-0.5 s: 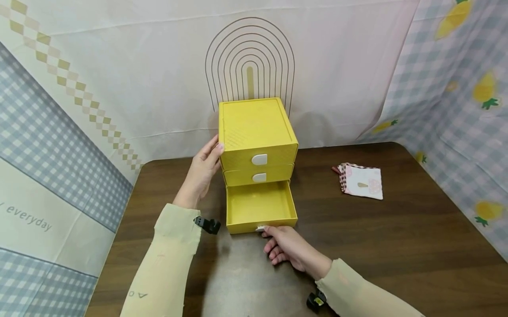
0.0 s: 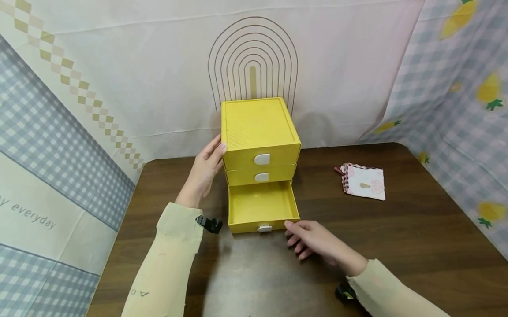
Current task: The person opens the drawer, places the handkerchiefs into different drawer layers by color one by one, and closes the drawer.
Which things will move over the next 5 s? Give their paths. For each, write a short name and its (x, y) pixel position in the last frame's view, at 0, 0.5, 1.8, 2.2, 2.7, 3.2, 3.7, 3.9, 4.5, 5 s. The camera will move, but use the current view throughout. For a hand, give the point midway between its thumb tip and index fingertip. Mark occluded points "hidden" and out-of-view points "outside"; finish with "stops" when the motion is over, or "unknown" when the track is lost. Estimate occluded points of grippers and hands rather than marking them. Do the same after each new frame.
white handkerchief with red checkered trim: (364, 181) (364, 181) (363, 181) (363, 180) (361, 179) (349, 174) (326, 180) (315, 185) (269, 191) (257, 195)
right hand: (288, 228) (341, 186) (382, 179) (373, 184) (373, 177) (360, 170) (337, 175) (326, 178) (281, 184) (268, 189)

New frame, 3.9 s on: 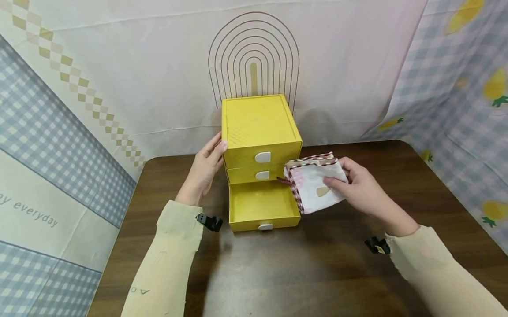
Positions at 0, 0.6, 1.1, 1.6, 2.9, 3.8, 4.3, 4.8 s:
white handkerchief with red checkered trim: (317, 183) (270, 189) (258, 193) (256, 198) (259, 203) stops
right hand: (327, 177) (282, 183) (269, 187) (268, 195) (273, 188) (264, 215) (264, 233) (265, 228)

